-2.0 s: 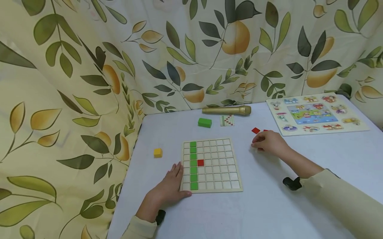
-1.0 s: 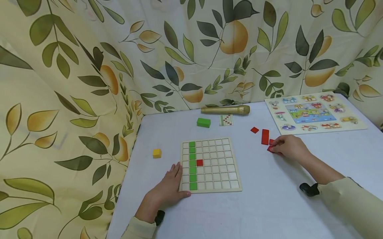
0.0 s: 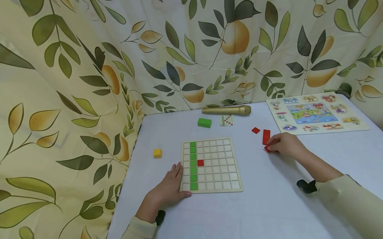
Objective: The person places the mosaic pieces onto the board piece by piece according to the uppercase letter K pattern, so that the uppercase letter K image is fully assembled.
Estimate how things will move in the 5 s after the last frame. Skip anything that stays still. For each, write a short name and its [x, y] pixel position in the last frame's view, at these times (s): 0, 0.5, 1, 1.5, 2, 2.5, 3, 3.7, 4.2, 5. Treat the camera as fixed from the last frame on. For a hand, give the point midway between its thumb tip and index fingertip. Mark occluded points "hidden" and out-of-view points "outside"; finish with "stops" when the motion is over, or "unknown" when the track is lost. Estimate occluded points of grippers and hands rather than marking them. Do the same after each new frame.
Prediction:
red square mosaic tile: [268, 149] [258, 142] [247, 140] [239, 141] [230, 143] [222, 146] [215, 149] [208, 153] stops
right hand: [274, 147] [265, 142] [255, 140] [246, 140] [238, 142] [230, 144] [223, 148] [217, 152] stops

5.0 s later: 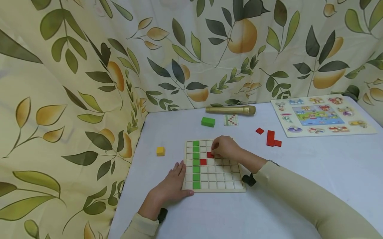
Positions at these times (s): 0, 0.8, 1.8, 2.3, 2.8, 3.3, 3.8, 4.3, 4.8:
red square mosaic tile: [278, 143] [278, 143] [278, 143] [278, 143] [278, 143] [278, 143] [279, 143] [278, 137] [266, 135]
right hand: [219, 152] [233, 146] [259, 143] [273, 143] [281, 143] [284, 144] [286, 144] [282, 135] [272, 134]

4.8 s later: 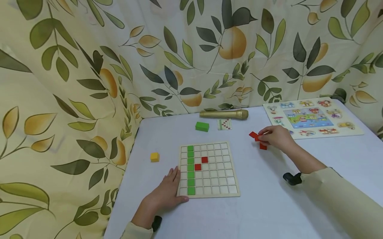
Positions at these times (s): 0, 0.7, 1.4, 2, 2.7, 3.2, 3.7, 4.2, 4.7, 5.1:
red square mosaic tile: [257, 138] [239, 138] [227, 141] [217, 148] [212, 151] stops
right hand: [264, 137] [247, 137] [234, 140] [224, 146] [220, 150] [218, 151] [218, 152] [220, 149] [230, 142] [239, 139]

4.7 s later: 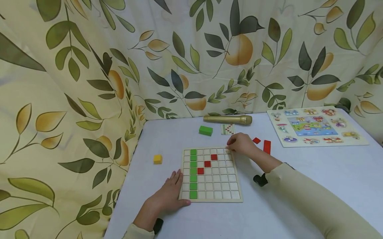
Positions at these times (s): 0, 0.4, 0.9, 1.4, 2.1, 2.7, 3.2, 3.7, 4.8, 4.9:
red square mosaic tile: [257, 140] [256, 140] [255, 141] [255, 141] [255, 140] [250, 141] [241, 141] [234, 143] [222, 148] [221, 149]
right hand: [234, 146] [243, 144] [253, 140] [260, 140] [261, 140] [257, 139] [248, 141] [242, 142] [230, 146] [230, 147]

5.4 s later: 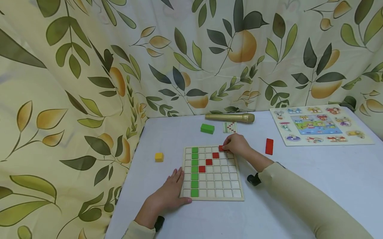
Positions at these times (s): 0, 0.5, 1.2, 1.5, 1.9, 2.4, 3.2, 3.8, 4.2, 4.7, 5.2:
red square mosaic tile: [269, 151] [269, 151] [269, 151] [269, 151] [269, 151] [269, 151] [269, 152] [269, 153] [264, 154] [250, 155] [239, 157]
right hand: [230, 148] [229, 148] [236, 144] [245, 143] [258, 145] [271, 148] [277, 154] [275, 155] [272, 153] [259, 155] [247, 156]

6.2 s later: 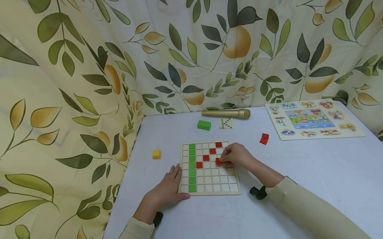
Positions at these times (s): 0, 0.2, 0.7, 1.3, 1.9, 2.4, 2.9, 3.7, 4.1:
red square mosaic tile: [219, 161] [217, 162] [211, 166] [207, 171] stops
right hand: [227, 160] [225, 161] [220, 165] [216, 170] [215, 170] [216, 170] [229, 158] [256, 146] [264, 144]

